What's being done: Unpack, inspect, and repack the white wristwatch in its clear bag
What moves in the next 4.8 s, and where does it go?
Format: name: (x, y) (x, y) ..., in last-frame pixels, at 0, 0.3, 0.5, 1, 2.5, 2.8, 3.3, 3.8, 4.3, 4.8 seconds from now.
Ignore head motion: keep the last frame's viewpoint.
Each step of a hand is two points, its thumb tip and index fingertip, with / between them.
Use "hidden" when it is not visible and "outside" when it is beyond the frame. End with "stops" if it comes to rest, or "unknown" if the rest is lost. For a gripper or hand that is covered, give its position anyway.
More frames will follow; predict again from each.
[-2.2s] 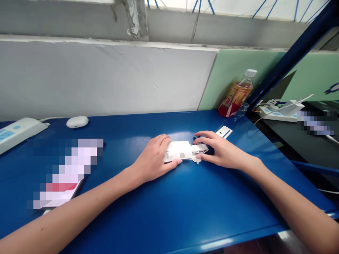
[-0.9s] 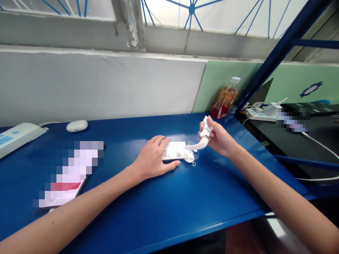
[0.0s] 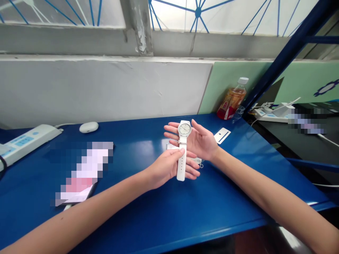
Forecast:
white wristwatch: (183, 140) (184, 140) (185, 140) (185, 140) (187, 142) (188, 142) (187, 141) (178, 129) (192, 148) (204, 143)
clear plastic bag with white card insert: (173, 147) (173, 147) (173, 147) (173, 147) (173, 147) (173, 147) (173, 147) (173, 147) (186, 155) (182, 151)
left hand: (188, 148)/(196, 157) (188, 149)/(199, 159) (189, 149)/(200, 162) (190, 150)/(200, 163) (198, 154)/(198, 160) (199, 154)/(200, 157) (196, 152)/(199, 159) (181, 140)/(184, 140) (181, 152)/(189, 143) (183, 161)/(185, 145)
right hand: (190, 119)/(171, 123) (189, 120)/(170, 130) (188, 120)/(170, 126) (192, 118)/(169, 130) (195, 118)/(174, 123) (203, 111)/(175, 123) (202, 113)/(176, 124) (198, 120)/(190, 121) (194, 147)/(190, 144) (210, 138)/(206, 140)

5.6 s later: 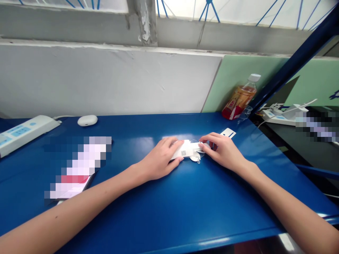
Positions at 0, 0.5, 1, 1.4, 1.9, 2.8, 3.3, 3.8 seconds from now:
right hand: (201, 145)/(199, 145) (202, 154)/(194, 149) (200, 150)/(198, 148) (199, 154)/(189, 151) (200, 148)/(196, 143) (196, 156)/(188, 146) (196, 158)/(186, 148) (194, 157)/(186, 147)

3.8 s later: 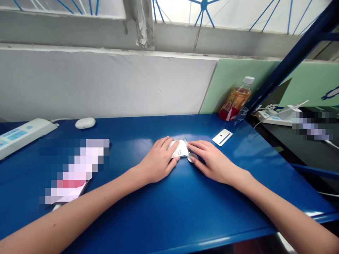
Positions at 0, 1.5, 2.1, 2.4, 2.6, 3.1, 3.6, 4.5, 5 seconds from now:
white wristwatch: hidden hidden hidden hidden hidden hidden hidden (194, 145) (193, 153)
clear plastic bag with white card insert: (180, 149) (179, 149) (179, 149) (180, 149) (180, 149) (179, 149) (179, 149) (190, 147) (194, 158)
left hand: (179, 157)/(180, 143) (179, 158)/(179, 143) (179, 158)/(179, 143) (180, 158)/(180, 143) (179, 158)/(180, 144) (180, 158)/(180, 143) (179, 157)/(180, 144) (178, 158)/(184, 142) (182, 167)/(184, 136)
right hand: (192, 158)/(183, 149) (192, 157)/(183, 147) (192, 154)/(184, 146) (194, 149)/(187, 150) (192, 149)/(186, 150) (189, 152)/(184, 146) (188, 156)/(180, 147) (205, 142)/(202, 142) (197, 140)/(194, 140)

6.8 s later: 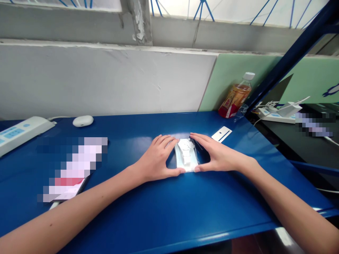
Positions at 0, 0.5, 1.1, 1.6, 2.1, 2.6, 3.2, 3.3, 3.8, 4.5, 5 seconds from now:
clear plastic bag with white card insert: (186, 155) (186, 154) (182, 150) (182, 150) (182, 150) (184, 148) (182, 151) (182, 151) (180, 153) stops
left hand: (184, 172)/(181, 142) (181, 166)/(181, 139) (179, 159)/(178, 141) (181, 161)/(178, 141) (180, 162)/(176, 141) (177, 152)/(180, 144) (180, 161)/(179, 142) (180, 161)/(179, 144) (179, 166)/(176, 148) (178, 165)/(177, 145) (178, 165)/(178, 146)
right hand: (196, 171)/(189, 136) (194, 165)/(187, 137) (195, 156)/(190, 138) (195, 159)/(189, 138) (195, 158)/(190, 138) (197, 154)/(189, 146) (195, 145)/(191, 140) (195, 149)/(190, 141) (192, 165)/(187, 143) (197, 154)/(188, 145) (197, 154)/(186, 149)

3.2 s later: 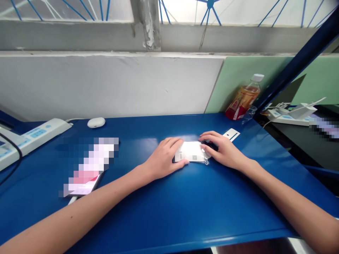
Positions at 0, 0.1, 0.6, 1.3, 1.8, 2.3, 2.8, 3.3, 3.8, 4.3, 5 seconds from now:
white wristwatch: hidden hidden hidden hidden hidden hidden hidden hidden (203, 149) (205, 150) (216, 140)
right hand: (202, 146)/(199, 142) (202, 151)/(198, 142) (200, 166)/(194, 144) (205, 156)/(195, 146) (205, 155)/(194, 150) (207, 153)/(198, 149) (209, 149)/(201, 148) (200, 156)/(197, 151) (211, 152)/(208, 147) (204, 159)/(200, 149) (219, 136)/(218, 137)

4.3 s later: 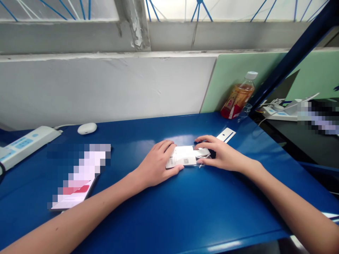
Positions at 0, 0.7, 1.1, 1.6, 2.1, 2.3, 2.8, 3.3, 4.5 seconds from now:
white wristwatch: (200, 152) (211, 142) (225, 143) (225, 143) (217, 138) (197, 131) (198, 132) (194, 137) (197, 141)
clear plastic bag with white card insert: (182, 157) (180, 155) (182, 156) (175, 153) stops
left hand: (182, 167)/(179, 149) (181, 165)/(177, 150) (180, 166)/(176, 141) (204, 132)/(214, 141) (217, 141)/(222, 155) (207, 135)/(223, 149) (207, 142)/(216, 148) (203, 147)/(213, 156) (202, 150)/(212, 162)
right hand: (200, 162)/(195, 152) (214, 139)/(214, 139) (224, 120)/(223, 134) (226, 126)/(216, 133) (215, 122)/(204, 127) (192, 114)/(186, 119) (200, 116)/(183, 115) (195, 119)/(178, 119) (201, 122)/(182, 126)

